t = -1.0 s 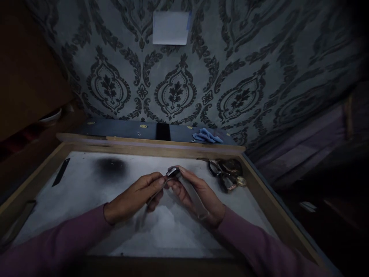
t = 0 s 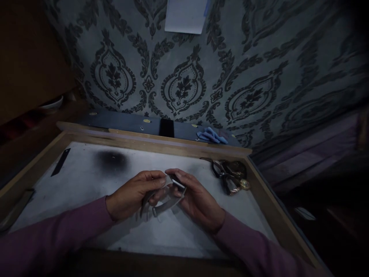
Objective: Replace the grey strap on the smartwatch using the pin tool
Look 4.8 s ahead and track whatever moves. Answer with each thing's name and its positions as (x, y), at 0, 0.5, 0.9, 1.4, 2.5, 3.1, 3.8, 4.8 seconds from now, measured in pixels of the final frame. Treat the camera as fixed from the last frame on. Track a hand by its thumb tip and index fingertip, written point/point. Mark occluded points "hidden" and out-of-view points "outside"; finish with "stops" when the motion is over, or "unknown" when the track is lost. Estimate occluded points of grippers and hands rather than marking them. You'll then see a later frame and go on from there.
smartwatch with black face: (178, 184) (181, 189) (179, 191) (179, 199) (183, 190) (182, 189) (176, 194) (175, 185)
grey strap with holes: (151, 192) (156, 201) (155, 203) (150, 214) (168, 191) (167, 183) (163, 188) (157, 170)
grey strap with buckle: (167, 205) (170, 213) (172, 211) (174, 213) (177, 220) (177, 230) (178, 240) (180, 234)
left hand: (172, 178)/(169, 187) (178, 188)/(175, 197) (176, 187)/(169, 200) (181, 199)/(165, 211) (176, 195)/(173, 197) (165, 188)/(164, 193) (174, 193)/(176, 193) (168, 174)/(171, 175)
right hand: (175, 174)/(168, 172) (177, 169)/(174, 183) (177, 172)/(172, 186) (176, 179)/(175, 197) (178, 171)/(175, 183) (172, 170)/(173, 181) (169, 169)/(167, 188) (174, 180)/(174, 186)

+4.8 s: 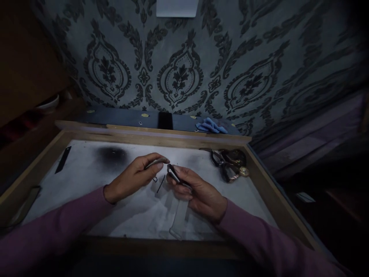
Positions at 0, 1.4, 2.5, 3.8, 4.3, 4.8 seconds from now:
smartwatch with black face: (174, 174) (184, 178) (181, 182) (183, 173) (184, 169) (183, 165)
grey strap with holes: (156, 162) (157, 189) (173, 184) (166, 175) (166, 163) (168, 156)
grey strap with buckle: (179, 218) (179, 209) (179, 208) (179, 217) (176, 207) (169, 173)
left hand: (166, 164)/(170, 165) (172, 177)/(167, 182) (177, 185)/(173, 198) (175, 180)/(169, 175) (177, 192)/(176, 190) (174, 179)/(171, 175)
right hand: (172, 170)/(172, 176) (181, 159)/(178, 172) (182, 163)/(177, 181) (175, 159)/(179, 174) (180, 159)/(183, 170) (181, 157)/(182, 162)

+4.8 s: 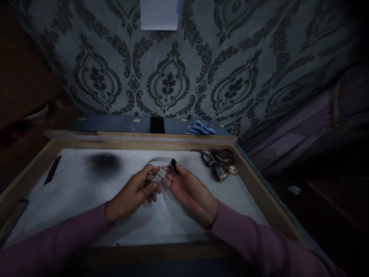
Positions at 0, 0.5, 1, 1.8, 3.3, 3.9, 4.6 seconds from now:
smartwatch with black face: (173, 167) (167, 166) (158, 168) (163, 191) (166, 171) (166, 177) (170, 184)
grey strap with holes: (158, 159) (154, 157) (152, 157) (176, 185) (170, 201) (162, 204) (163, 202)
grey strap with buckle: (159, 176) (156, 172) (148, 174) (145, 173) (147, 173) (143, 196) (141, 204)
left hand: (163, 182)/(162, 178) (161, 171)/(160, 178) (162, 175)/(158, 177) (155, 178)/(152, 186) (155, 168)/(152, 175) (161, 178)/(158, 188) (163, 184)/(165, 197)
right hand: (171, 160)/(172, 164) (169, 163)/(165, 161) (159, 171)/(151, 160) (163, 187)/(163, 184) (166, 165)/(161, 167) (163, 165)/(162, 176) (167, 166)/(163, 182)

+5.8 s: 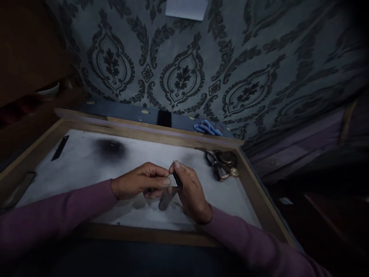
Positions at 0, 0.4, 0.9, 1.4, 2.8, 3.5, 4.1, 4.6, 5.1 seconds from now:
smartwatch with black face: (177, 179) (175, 170) (172, 161) (168, 166) (161, 171) (160, 174) (162, 175) (158, 172) (156, 171)
grey strap with holes: (166, 199) (170, 196) (170, 191) (176, 190) (172, 155) (178, 154) (177, 153) (180, 157) (172, 158)
grey strap with buckle: (171, 180) (153, 183) (156, 170) (162, 169) (154, 155) (155, 165) (158, 164) (161, 157) (156, 153)
left hand: (174, 182)/(168, 194) (175, 167)/(167, 183) (164, 160)/(165, 155) (166, 163)/(166, 156) (161, 149)/(152, 160) (157, 182)/(155, 172) (163, 169)/(158, 169) (162, 153)/(153, 160) (159, 150)/(150, 157)
right hand: (175, 161)/(169, 178) (172, 154)/(169, 170) (172, 153)/(170, 162) (167, 156)/(164, 167) (174, 154)/(167, 166) (171, 159)/(172, 166) (170, 163)/(171, 168) (182, 152)/(167, 160) (176, 155)/(171, 172)

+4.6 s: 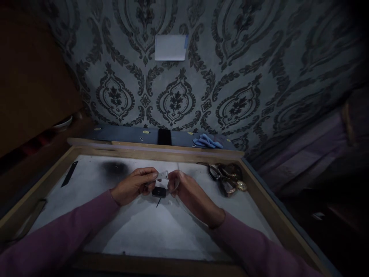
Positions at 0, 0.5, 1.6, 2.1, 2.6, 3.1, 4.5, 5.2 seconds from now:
grey strap with holes: (178, 175) (171, 176) (166, 186) (168, 185) (167, 188) (165, 186) (162, 191) (160, 192)
grey strap with buckle: (161, 176) (156, 173) (158, 186) (158, 190) hidden hidden hidden hidden
left hand: (161, 172)/(154, 180) (158, 170)/(151, 177) (165, 184)/(155, 190) (166, 179)/(162, 188) (167, 185)/(161, 193) (162, 185)/(161, 188) (165, 195)/(155, 194) (163, 197)/(153, 193)
right hand: (180, 170)/(167, 179) (174, 173)/(172, 191) (171, 179)/(170, 194) (166, 190)/(164, 189) (164, 192)/(163, 191) (164, 193)/(164, 185) (165, 196)/(169, 200) (164, 196)/(168, 202)

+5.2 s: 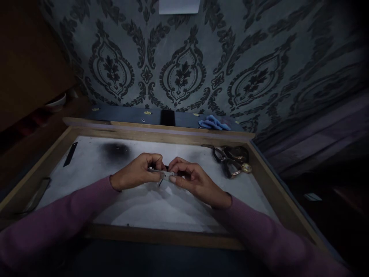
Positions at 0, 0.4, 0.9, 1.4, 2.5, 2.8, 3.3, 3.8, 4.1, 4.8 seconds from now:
smartwatch with black face: (165, 168) (164, 169) (163, 170) (165, 171) (169, 169) (167, 174) (170, 180) (169, 176) (170, 182) (168, 173)
grey strap with holes: (164, 173) (163, 175) (165, 177) (167, 177) (179, 160) (173, 164) (170, 174) (172, 169) (171, 173) (175, 156)
grey strap with buckle: hidden hidden hidden hidden (162, 161) (163, 165) (165, 175) (165, 168) (164, 166) (160, 162)
left hand: (166, 178)/(156, 174) (167, 179)/(156, 177) (163, 180)/(154, 177) (166, 180)/(156, 177) (167, 169)/(167, 161) (168, 174)/(165, 170) (169, 182)/(165, 180) (171, 173)/(166, 171) (175, 179)/(170, 177) (165, 154)/(163, 158)
right hand: (168, 177)/(172, 182) (166, 179)/(172, 183) (164, 180)/(170, 185) (167, 179)/(171, 184) (181, 156)/(181, 162) (174, 160)/(180, 172) (167, 172)/(180, 180) (171, 164)/(180, 177) (169, 169)/(178, 181) (178, 160)/(174, 156)

